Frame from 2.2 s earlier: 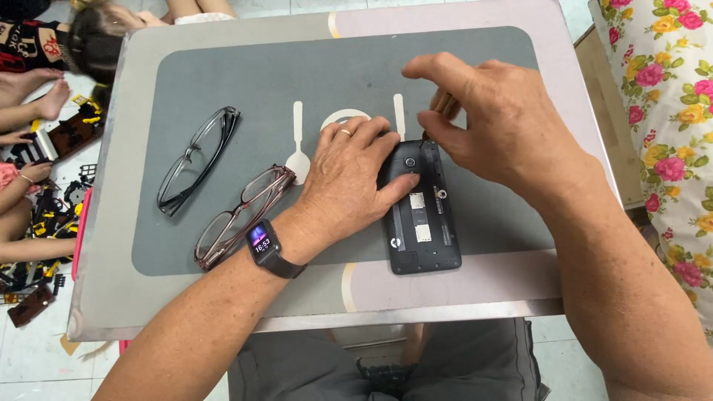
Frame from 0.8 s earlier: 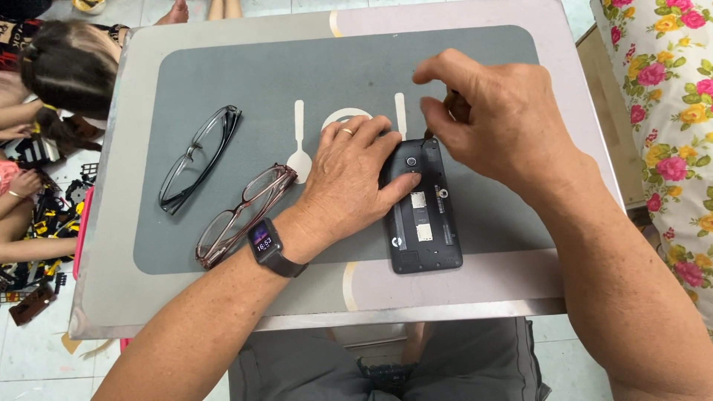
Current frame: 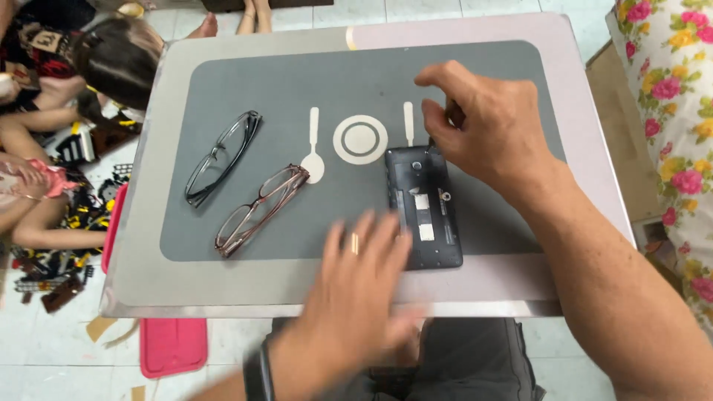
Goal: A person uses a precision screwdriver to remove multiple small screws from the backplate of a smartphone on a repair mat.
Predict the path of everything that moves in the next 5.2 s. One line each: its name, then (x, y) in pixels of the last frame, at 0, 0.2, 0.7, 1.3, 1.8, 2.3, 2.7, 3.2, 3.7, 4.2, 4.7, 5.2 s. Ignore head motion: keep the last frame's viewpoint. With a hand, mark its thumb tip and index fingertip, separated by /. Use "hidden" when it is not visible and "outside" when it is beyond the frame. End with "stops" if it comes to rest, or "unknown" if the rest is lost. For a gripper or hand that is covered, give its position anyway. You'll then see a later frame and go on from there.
brass precision screwdriver: (451, 114) (450, 113) (462, 175) (452, 238) (463, 238) (469, 243) (470, 237) (470, 238) (471, 238) (473, 236) (482, 226) (480, 155)
left hand: (424, 313)/(405, 234) (380, 271)/(388, 258) (387, 344)/(397, 337) outside/(394, 396) (439, 304)/(403, 243) (443, 304)/(411, 242) (442, 302)/(416, 238) (441, 301)/(410, 241) (439, 300)/(412, 240) (439, 301)/(413, 240) (437, 300)/(412, 239) (401, 218)/(394, 193)
right hand: (437, 100)/(424, 85) (440, 105)/(423, 81) (455, 162)/(433, 146) (434, 226)/(418, 215) (447, 221)/(441, 215) (459, 233)/(428, 223) (458, 234)/(435, 212) (458, 232)/(434, 210) (451, 226)/(444, 206) (447, 229)/(442, 202) (472, 230)/(450, 186) (486, 144)/(500, 115)

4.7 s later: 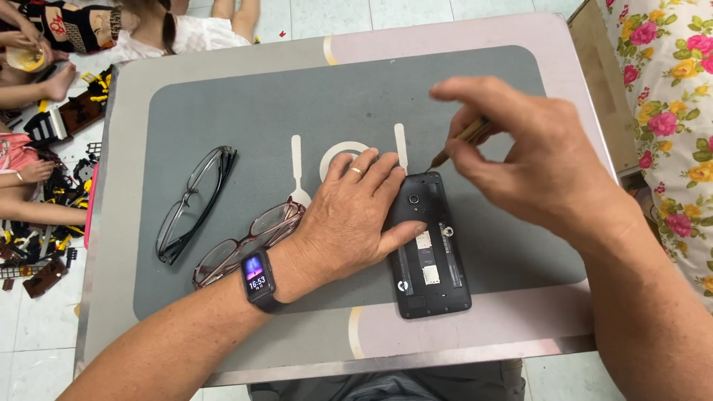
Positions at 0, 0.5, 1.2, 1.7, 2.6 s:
brass precision screwdriver: (466, 136) (463, 85) (466, 88) (482, 86) hidden
reddish-brown framed glasses: (247, 242) (247, 242) (247, 242) (247, 242) (284, 299)
left hand: (424, 228)/(399, 171) (387, 150)/(379, 129) (403, 105)/(407, 110) (365, 114)/(372, 102) (252, 323)/(255, 267)
right hand: (456, 144)/(434, 95) (468, 71)/(482, 42) (468, 73)/(480, 45) (487, 72)/(498, 47) (357, 280)/(344, 278)

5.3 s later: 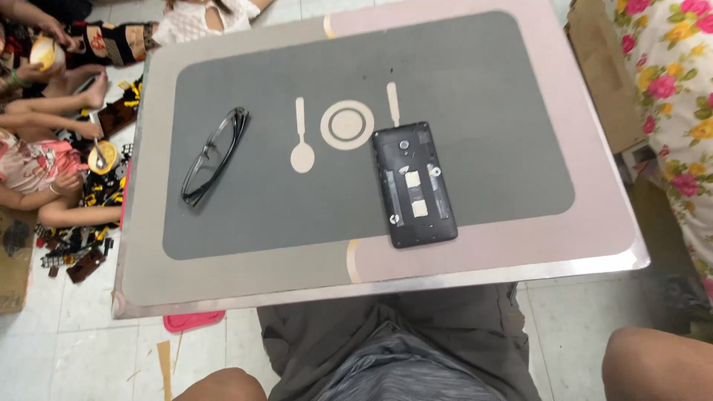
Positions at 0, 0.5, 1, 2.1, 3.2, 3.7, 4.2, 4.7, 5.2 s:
brass precision screwdriver: hidden hidden hidden (417, 91) (405, 92) (390, 76) (390, 72) (400, 80) (408, 69)

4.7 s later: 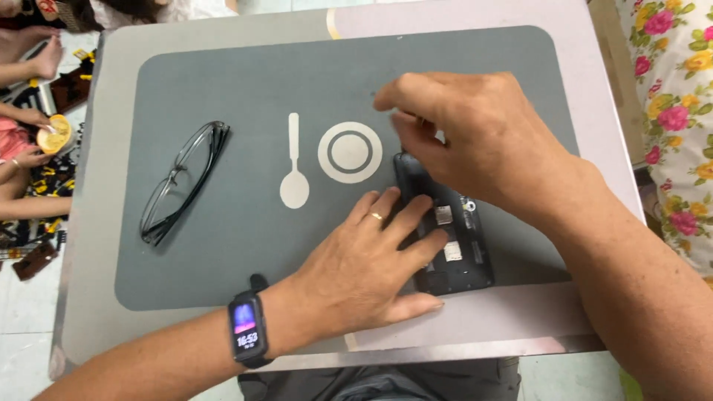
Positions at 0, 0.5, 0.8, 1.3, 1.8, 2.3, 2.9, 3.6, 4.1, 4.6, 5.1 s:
brass precision screwdriver: (424, 127) (434, 111) (437, 110) (429, 110) (417, 119) (438, 105) (434, 109) (435, 111) (436, 113) stops
left hand: (437, 303)/(438, 235) (435, 288)/(444, 236) (433, 284)/(439, 236) (435, 286)/(442, 235) (442, 297)/(447, 233) stops
right hand: (414, 115)/(389, 110) (425, 112)/(397, 89) (410, 106)/(409, 85) (419, 113)/(398, 78) (426, 115)/(377, 92) (417, 103)/(404, 80) (423, 106)/(401, 82) (425, 110)/(406, 86) (430, 99)/(402, 93) (432, 110)/(396, 86) (407, 106)/(408, 84)

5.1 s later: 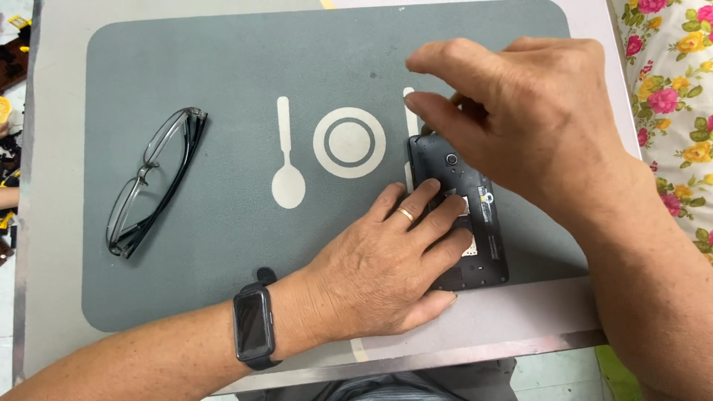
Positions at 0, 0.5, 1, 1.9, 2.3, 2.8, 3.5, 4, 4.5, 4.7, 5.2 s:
brass precision screwdriver: (453, 104) (448, 99) (444, 104) (455, 101) (454, 101) (450, 101) (440, 108) (455, 94) (453, 94) (443, 96) (432, 99)
left hand: (451, 297)/(459, 236) (450, 295)/(459, 236) (451, 295)/(462, 236) (451, 296)/(460, 235) (451, 297)/(460, 235) (451, 294)/(460, 235) (451, 294)/(460, 236) (450, 295)/(461, 236) (448, 296)/(463, 241) (442, 308)/(465, 249) (451, 312)/(476, 252)
right hand: (415, 91)/(420, 66) (432, 95)/(407, 56) (433, 93)/(398, 63) (457, 89)/(420, 74) (450, 92)/(416, 75) (451, 101)/(404, 67) (445, 107)/(390, 60) (445, 89)/(420, 55) (435, 96)/(409, 47) (432, 89)/(422, 60) (427, 85)/(398, 59)

